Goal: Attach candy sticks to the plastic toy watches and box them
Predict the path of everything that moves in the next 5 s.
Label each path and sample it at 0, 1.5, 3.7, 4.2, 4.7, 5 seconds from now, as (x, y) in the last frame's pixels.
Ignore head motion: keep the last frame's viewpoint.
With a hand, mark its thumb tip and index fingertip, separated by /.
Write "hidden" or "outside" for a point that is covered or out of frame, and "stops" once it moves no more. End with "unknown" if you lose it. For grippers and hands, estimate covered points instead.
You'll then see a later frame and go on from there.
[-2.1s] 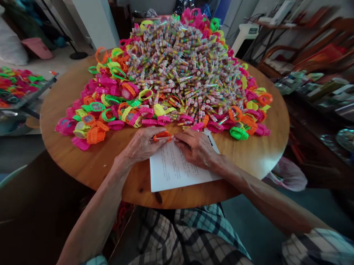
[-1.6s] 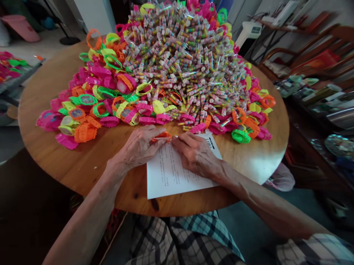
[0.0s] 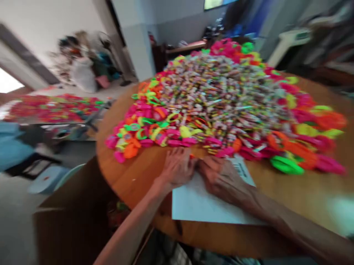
orange toy watch: (191, 158) (168, 155) (178, 159) (181, 159) (127, 179) hidden
wrapped candy stick: hidden (186, 160) hidden (195, 168) (144, 176) hidden
pink toy watch: (189, 141) (189, 141) (189, 141) (189, 141) (189, 141) (195, 151)
left hand: (198, 159)/(193, 158) (176, 153)/(172, 159) (180, 163)/(183, 162) (182, 163)/(183, 160) (131, 184)/(130, 174) unknown
right hand: (209, 171)/(203, 172) (207, 147)/(205, 148) unknown

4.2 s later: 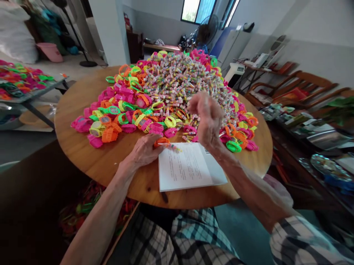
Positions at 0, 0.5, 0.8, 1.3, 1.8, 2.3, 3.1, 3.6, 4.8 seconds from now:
orange toy watch: (163, 141) (104, 161) hidden hidden hidden hidden hidden hidden hidden
wrapped candy stick: (175, 148) (125, 158) hidden hidden hidden hidden hidden hidden hidden
pink toy watch: (170, 132) (170, 132) (175, 135) (177, 139) (167, 138) (170, 142) stops
left hand: (163, 144)/(164, 142) (110, 165)/(106, 156) unknown
right hand: (201, 99)/(187, 109) (177, 136)/(171, 133) (176, 135)/(176, 135) (177, 140)/(180, 146) (191, 138)/(187, 142) (185, 136)/(180, 139) (182, 146)/(183, 151) (179, 147)/(176, 148) (179, 149)/(178, 151)

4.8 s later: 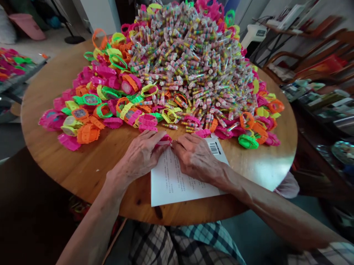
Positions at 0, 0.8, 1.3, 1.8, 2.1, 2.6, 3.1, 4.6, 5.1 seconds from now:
pink toy watch: (164, 140) (58, 180) hidden hidden hidden hidden hidden hidden hidden
wrapped candy stick: (172, 144) (96, 168) hidden hidden hidden hidden hidden hidden hidden
pink toy watch: (147, 121) (147, 121) (147, 121) (147, 121) (159, 109) (168, 134) (166, 132) (163, 139) (163, 139)
left hand: (167, 144)/(169, 137) (71, 184)/(70, 170) (122, 144)/(125, 135) (146, 116)/(146, 116) (159, 117)/(154, 120) (171, 138)/(171, 121) (173, 134)/(172, 123) (165, 143)/(168, 135) (167, 143)/(168, 135)
right hand: (177, 148)/(176, 150) (176, 134)/(174, 136) unknown

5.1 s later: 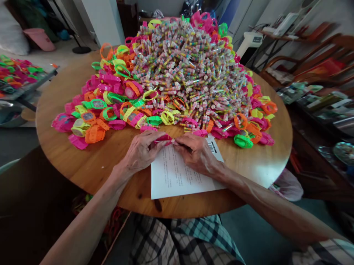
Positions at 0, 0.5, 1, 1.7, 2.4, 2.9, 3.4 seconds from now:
pink toy watch: (163, 139) (162, 139) (161, 138) (47, 196) hidden hidden hidden
wrapped candy stick: (173, 142) (171, 142) (169, 140) (65, 184) hidden hidden hidden
yellow toy watch: (168, 118) (168, 118) (168, 118) (165, 119) (167, 143) (167, 141) (167, 139)
left hand: (166, 143)/(167, 135) (166, 142)/(170, 136) (163, 143)/(164, 135) (45, 192)/(28, 182) (162, 145)/(167, 142) (161, 139)/(160, 147) (173, 144)/(160, 145)
right hand: (176, 145)/(174, 148) (176, 148)/(174, 150) (173, 146)/(174, 148) (173, 122)/(170, 125) (181, 146)/(189, 151) (190, 139)/(198, 146) unknown

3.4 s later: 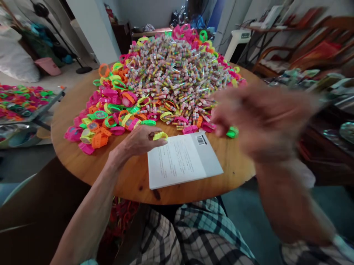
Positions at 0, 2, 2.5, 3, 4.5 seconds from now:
left hand: (165, 139)/(155, 142) (157, 141)/(161, 131) (162, 141)/(160, 132) (162, 140)/(160, 132) (162, 141)/(163, 134)

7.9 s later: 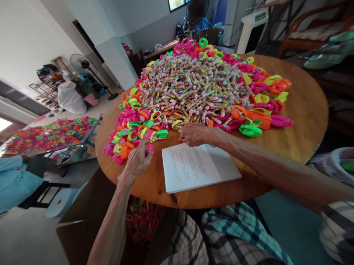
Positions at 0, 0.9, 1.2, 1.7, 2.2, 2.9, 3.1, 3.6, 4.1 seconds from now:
pink toy watch: (149, 149) (156, 150) (168, 144) (171, 145) (171, 146) (170, 145) (140, 154) hidden hidden
wrapped candy stick: hidden (181, 147) (182, 145) (180, 145) (179, 146) (178, 145) (154, 152) hidden hidden
pink toy watch: (203, 132) (203, 132) (203, 132) (203, 132) (203, 132) (203, 132) (201, 133) (197, 134) (177, 143)
left hand: (151, 151)/(152, 145) (159, 152)/(158, 145) (169, 147)/(170, 140) (174, 147)/(174, 143) (174, 147)/(176, 143) (171, 146)/(173, 142) (147, 157)/(145, 151) (123, 176)/(123, 170) (158, 141)/(159, 144)
right hand: (186, 139)/(186, 142) (185, 148)/(186, 151) (185, 145)/(183, 147) (181, 146)/(181, 150) (185, 150)/(183, 151) (186, 151)/(184, 151) (203, 138)/(195, 137) (205, 134)/(200, 139) (186, 149)/(178, 148)

